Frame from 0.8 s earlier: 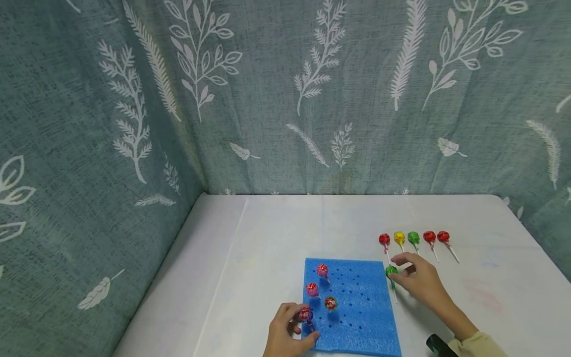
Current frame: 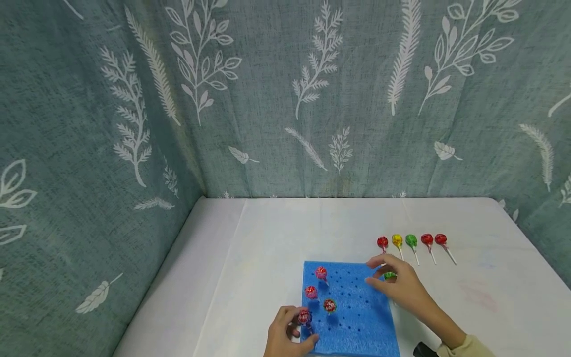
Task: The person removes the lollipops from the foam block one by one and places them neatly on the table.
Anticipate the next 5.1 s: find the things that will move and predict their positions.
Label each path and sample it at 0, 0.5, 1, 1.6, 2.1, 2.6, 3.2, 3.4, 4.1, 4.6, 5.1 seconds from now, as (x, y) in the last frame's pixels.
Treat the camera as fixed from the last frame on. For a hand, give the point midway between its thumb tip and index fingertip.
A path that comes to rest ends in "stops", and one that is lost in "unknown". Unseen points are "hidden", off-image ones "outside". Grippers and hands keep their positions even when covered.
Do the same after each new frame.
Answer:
pink lollipop: (321, 273) (321, 273) (321, 273) (320, 275) (327, 273) (336, 263) (360, 262) (369, 260) (389, 260) (399, 263) (404, 267)
right hand: (359, 270) (341, 272) (315, 274) (308, 275) (315, 273) (323, 262) (347, 261) (355, 259) (375, 257) (385, 261) (390, 264)

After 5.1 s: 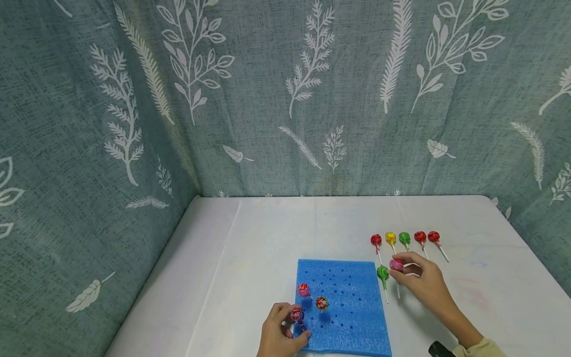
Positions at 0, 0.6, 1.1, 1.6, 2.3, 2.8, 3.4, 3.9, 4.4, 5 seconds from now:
right hand: (382, 261) (385, 266) (388, 269) (389, 271) (389, 270) (391, 267) (390, 261) (374, 265) (358, 272) (340, 282)

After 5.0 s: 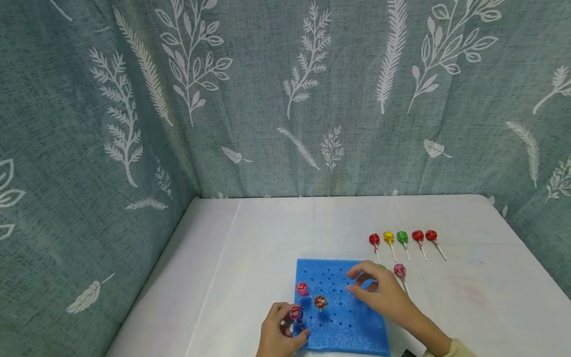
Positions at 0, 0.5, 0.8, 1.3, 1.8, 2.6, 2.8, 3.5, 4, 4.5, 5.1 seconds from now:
green and red lollipop: (320, 302) (320, 302) (320, 302) (313, 306) (313, 305) (331, 286) (339, 281) (365, 268) (379, 264) (392, 262) (407, 259)
right hand: (338, 280) (319, 294) (310, 302) (301, 307) (303, 305) (321, 286) (329, 282) (355, 268) (369, 263) (382, 260) (396, 257)

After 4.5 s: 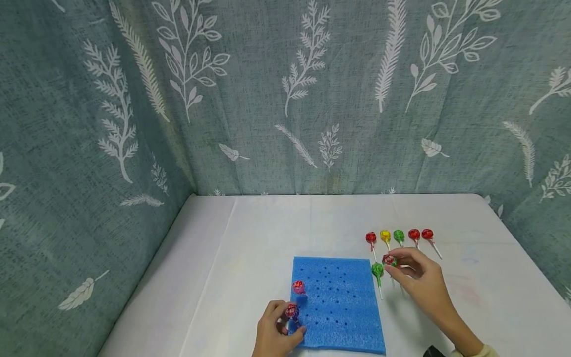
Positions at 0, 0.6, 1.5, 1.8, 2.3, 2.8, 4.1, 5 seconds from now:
green and red lollipop: (389, 261) (403, 258) (411, 262) (412, 263) (412, 264) (412, 268) stops
right hand: (379, 258) (393, 255) (398, 257) (398, 260) (398, 262) (399, 266) (376, 259) (327, 275)

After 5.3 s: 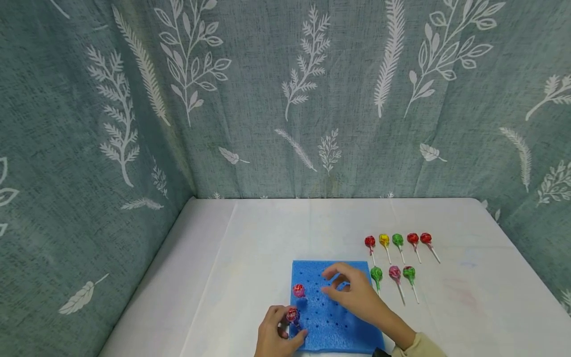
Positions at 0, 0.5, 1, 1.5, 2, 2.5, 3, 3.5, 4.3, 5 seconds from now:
pink lollipop: (299, 291) (299, 291) (298, 295) (297, 295) (298, 294) (297, 286) (317, 272) (339, 260) (375, 250) (405, 252)
right hand: (314, 282) (293, 288) (288, 295) (286, 295) (286, 294) (286, 284) (305, 271) (327, 258) (365, 248) (392, 248)

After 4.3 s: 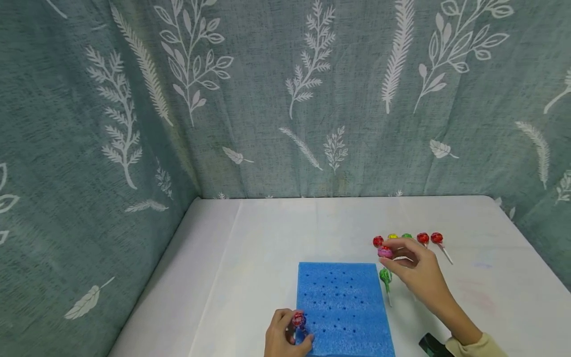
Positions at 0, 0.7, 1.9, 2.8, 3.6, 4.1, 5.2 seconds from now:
pink lollipop: (385, 252) (416, 254) (434, 261) (436, 265) (437, 271) stops
right hand: (374, 250) (403, 251) (421, 254) (422, 259) (425, 268) (426, 271) (419, 260)

